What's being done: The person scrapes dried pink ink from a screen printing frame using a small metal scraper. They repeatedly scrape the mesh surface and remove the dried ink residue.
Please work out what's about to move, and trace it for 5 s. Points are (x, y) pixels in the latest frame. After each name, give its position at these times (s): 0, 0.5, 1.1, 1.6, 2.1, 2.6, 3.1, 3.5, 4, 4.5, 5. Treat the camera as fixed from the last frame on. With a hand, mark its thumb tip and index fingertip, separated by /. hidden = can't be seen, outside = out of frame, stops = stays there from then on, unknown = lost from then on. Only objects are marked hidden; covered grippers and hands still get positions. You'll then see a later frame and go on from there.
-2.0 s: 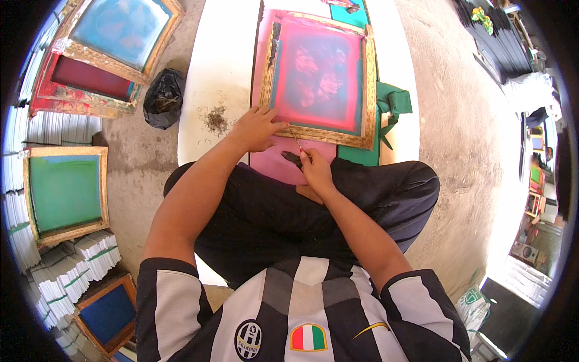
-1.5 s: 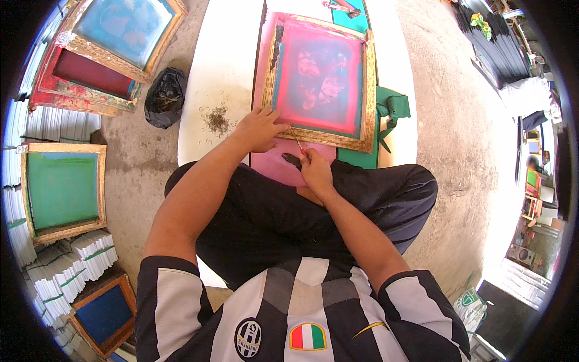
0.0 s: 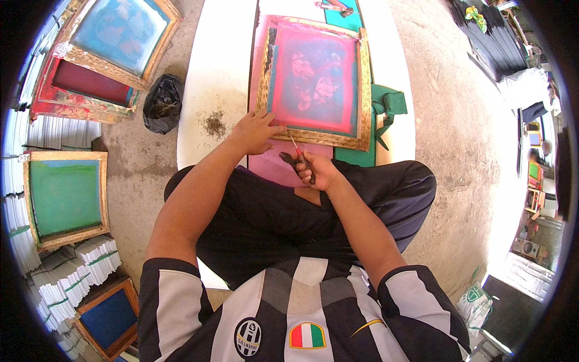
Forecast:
small red-handled screwdriver: (299, 152) (297, 152) (298, 152) (332, 122) stops
black pliers: (293, 163) (293, 163) (293, 163) (293, 163) (296, 166) (306, 155) (300, 155) (302, 154) (297, 152) (282, 159) (291, 164)
left hand: (270, 145)/(283, 129) (270, 145)/(284, 128) (270, 145)/(283, 127) (268, 145)/(283, 127) (266, 145)/(282, 126) (267, 141)/(277, 125) (268, 142)/(277, 125) (268, 142)/(278, 125) (268, 139)/(275, 126) (274, 134)/(266, 138) (218, 127)/(218, 124)
right hand: (304, 150)/(295, 157) (294, 153)/(296, 152) (298, 149)/(295, 156) (327, 124)/(332, 120) (298, 173)/(304, 161) (299, 156)/(300, 151) (294, 152)/(294, 156) (294, 151)/(296, 155) (292, 154)/(297, 147) (276, 164)/(277, 162) (284, 156)/(285, 161)

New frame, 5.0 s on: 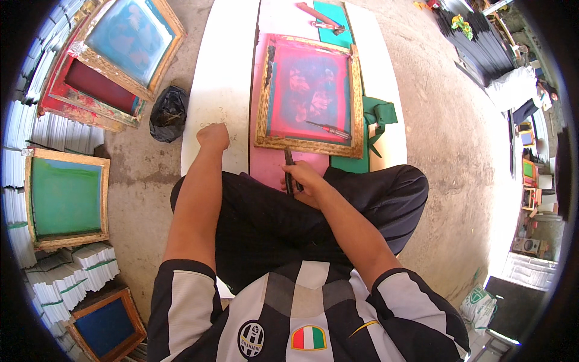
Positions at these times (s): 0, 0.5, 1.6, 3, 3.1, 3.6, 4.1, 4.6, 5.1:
black pliers: (290, 170) (290, 164) (292, 165) (296, 162) (295, 162) (279, 166) (302, 155) (305, 152) (306, 149)
left hand: (220, 138)/(220, 135) (242, 138)/(229, 134) (272, 141)/(272, 136) (276, 139)/(283, 129) (276, 140)/(284, 131) (255, 148)/(255, 147) (234, 143)/(232, 133) (255, 145)/(271, 127) (255, 142)/(271, 128)
right hand: (283, 165)/(284, 170) (283, 167)/(284, 170) (284, 167)/(285, 170) (290, 169)/(292, 170) (289, 170)/(291, 170) (273, 173)/(274, 174) (294, 154)/(295, 160) (298, 154)/(302, 157) (299, 151)/(302, 156)

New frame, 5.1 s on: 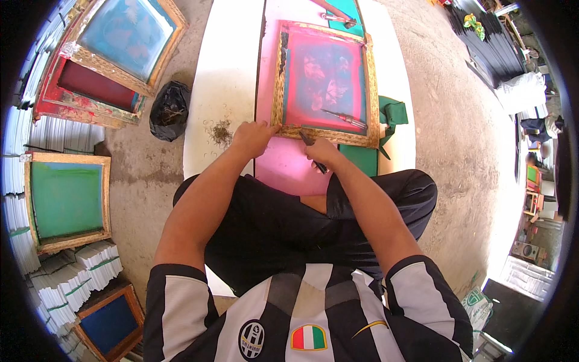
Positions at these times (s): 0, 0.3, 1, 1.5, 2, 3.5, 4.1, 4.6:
black pliers: (313, 150) (309, 148) (319, 149) (313, 142) (311, 143) (306, 161) (313, 155) (305, 158)
left hand: (260, 140)/(276, 126) (264, 147)/(277, 126) (266, 147)/(278, 127) (267, 146)/(279, 126) (266, 147)/(279, 127) (255, 132)/(255, 133) (236, 132)/(238, 129) (264, 145)/(275, 125)
right hand: (306, 150)/(309, 156) (305, 152)/(310, 159) (313, 153)/(319, 158) (314, 149)/(318, 149) (315, 148)/(318, 148) (296, 161)/(295, 166) (304, 154)/(306, 161) (298, 156)/(297, 160)

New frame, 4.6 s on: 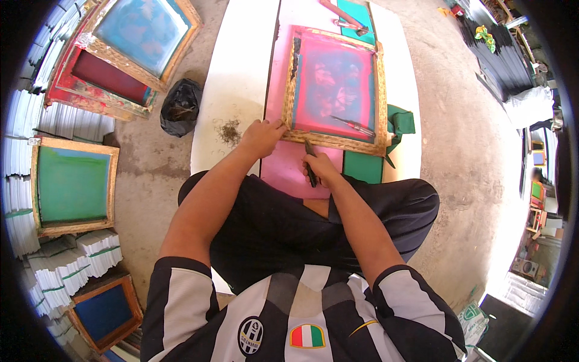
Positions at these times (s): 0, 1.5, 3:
left hand: (271, 146)/(283, 128) (278, 145)/(281, 132) (249, 138)/(248, 132)

